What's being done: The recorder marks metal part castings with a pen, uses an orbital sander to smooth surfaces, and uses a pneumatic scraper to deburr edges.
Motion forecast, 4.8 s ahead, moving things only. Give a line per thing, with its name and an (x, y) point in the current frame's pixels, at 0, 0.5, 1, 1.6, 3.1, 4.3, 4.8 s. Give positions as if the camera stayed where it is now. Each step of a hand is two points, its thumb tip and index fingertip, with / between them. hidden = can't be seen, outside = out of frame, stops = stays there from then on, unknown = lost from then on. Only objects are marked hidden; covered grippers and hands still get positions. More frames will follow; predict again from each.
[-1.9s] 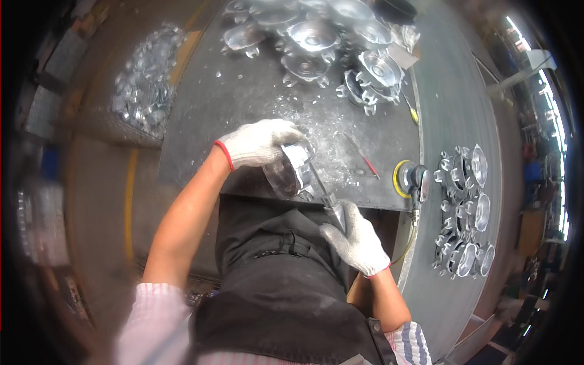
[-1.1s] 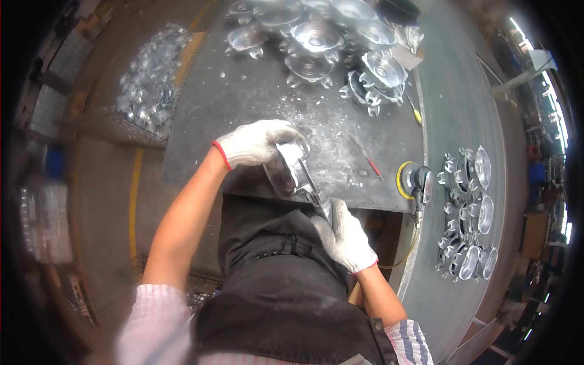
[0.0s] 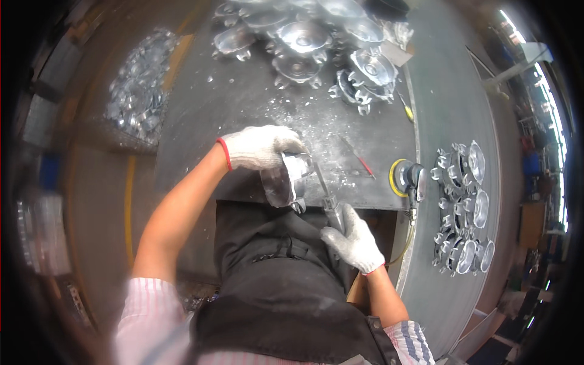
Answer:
silver metal casting: (285, 179) (291, 176) (297, 173) (281, 150) (268, 147) (276, 148) (290, 144)
pneumatic scraper: (331, 206) (342, 193) (357, 199) (337, 198) (335, 202) (331, 180) (337, 173)
left hand: (278, 166)/(304, 154) (293, 158)/(304, 147) (293, 166)/(309, 150) (268, 140)/(265, 125) (266, 135)/(264, 141) (282, 124)/(270, 120) (285, 131)/(279, 129)
right hand: (321, 232)/(331, 211) (335, 214)/(341, 207) (344, 200)/(355, 194) (320, 213)/(341, 197) (329, 215)/(339, 216) (328, 198)/(345, 191) (336, 194)/(353, 187)

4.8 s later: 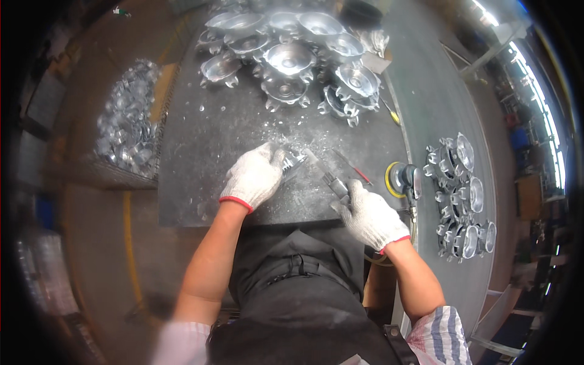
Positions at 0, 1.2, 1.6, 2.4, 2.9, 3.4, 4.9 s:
silver metal casting: (287, 164) (284, 166) (283, 184) (309, 201) (282, 180) (282, 184) (273, 190)
pneumatic scraper: (335, 185) (333, 185) (332, 207) (349, 216) (350, 219) (323, 206) (344, 217)
left hand: (281, 152)/(273, 151) (277, 154)/(271, 153) (286, 160)/(278, 161) (309, 205)/(291, 167) (274, 182)/(262, 144) (283, 186)/(257, 160) (300, 210)/(290, 171)
right hand: (337, 205)/(352, 196) (340, 194)/(321, 195) (326, 223)/(345, 216) (340, 231)/(359, 224) (339, 239)/(354, 228) (322, 226)/(342, 212) (337, 235)/(349, 222)

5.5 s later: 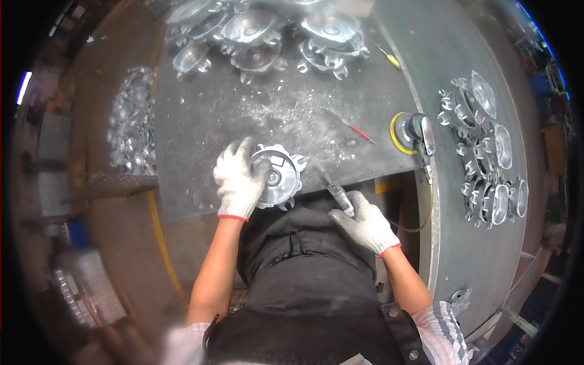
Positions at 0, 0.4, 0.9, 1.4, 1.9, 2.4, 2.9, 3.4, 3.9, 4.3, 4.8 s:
silver metal casting: (276, 176) (269, 170) (267, 173) (280, 178) (281, 183) (279, 181) (241, 178) (248, 187) (258, 187) stops
pneumatic scraper: (339, 194) (341, 194) (320, 188) (333, 199) (335, 197) (331, 197) (328, 188) (333, 196) (306, 192) (305, 188) (309, 188)
left hand: (257, 161)/(249, 142) (246, 159)/(254, 138) (239, 164)/(254, 139) (256, 199)/(276, 177) (258, 206)/(279, 184) (255, 201)/(274, 181) (222, 167)/(220, 150) (232, 174)/(230, 157) (237, 173)/(235, 160) stops
right hand: (332, 214)/(347, 200) (333, 210)/(349, 204) (315, 203)/(333, 197) (330, 218)/(347, 209) (329, 213)/(344, 204) (325, 212)/(341, 206) (322, 210)/(341, 201) (325, 218)/(340, 198) (304, 213)/(326, 198) (304, 206)/(326, 193) (307, 206)/(326, 193)

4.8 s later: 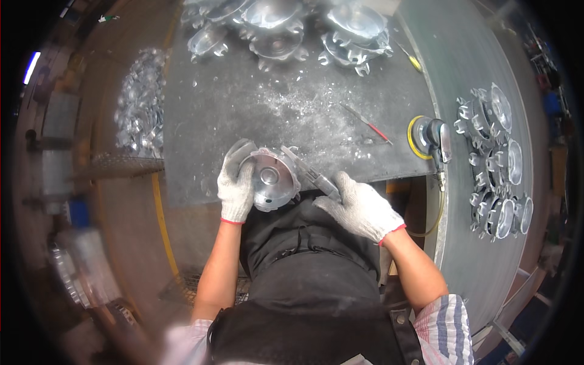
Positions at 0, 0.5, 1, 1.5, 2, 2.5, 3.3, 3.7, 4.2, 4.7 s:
silver metal casting: (270, 178) (271, 178) (274, 177) (275, 174) (275, 173) (265, 177) (243, 176) (251, 171) (258, 165) (258, 166)
pneumatic scraper: (322, 183) (323, 184) (323, 180) (322, 179) (321, 180) (349, 184) (348, 188) (347, 189) (348, 188) (317, 184)
left hand: (251, 160)/(250, 147) (250, 161)/(251, 148) (253, 161)/(253, 147) (254, 158)/(253, 144) (254, 157)/(252, 144) (242, 161)/(238, 148) (209, 149)/(226, 136) (225, 155)/(227, 137) (234, 156)/(232, 140) (234, 160)/(234, 147)
right hand: (320, 202)/(339, 190) (319, 203)/(339, 188) (320, 198)/(339, 185) (317, 195)/(337, 187) (315, 193)/(334, 184) (339, 200)/(356, 187) (341, 209)/(355, 193) (340, 210)/(354, 194) (340, 209)/(354, 195) (311, 203)/(335, 192)

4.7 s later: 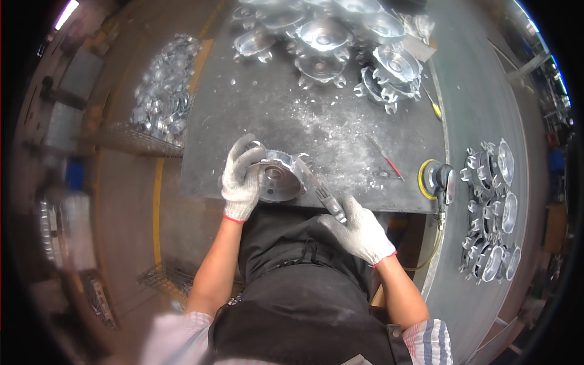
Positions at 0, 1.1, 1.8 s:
pneumatic scraper: (330, 203) (340, 196) (352, 203)
left hand: (257, 164)/(260, 151) (259, 168)/(267, 153) (263, 160)/(265, 138)
right hand: (322, 219)/(345, 214) (330, 211)/(347, 206) (341, 219)/(357, 212)

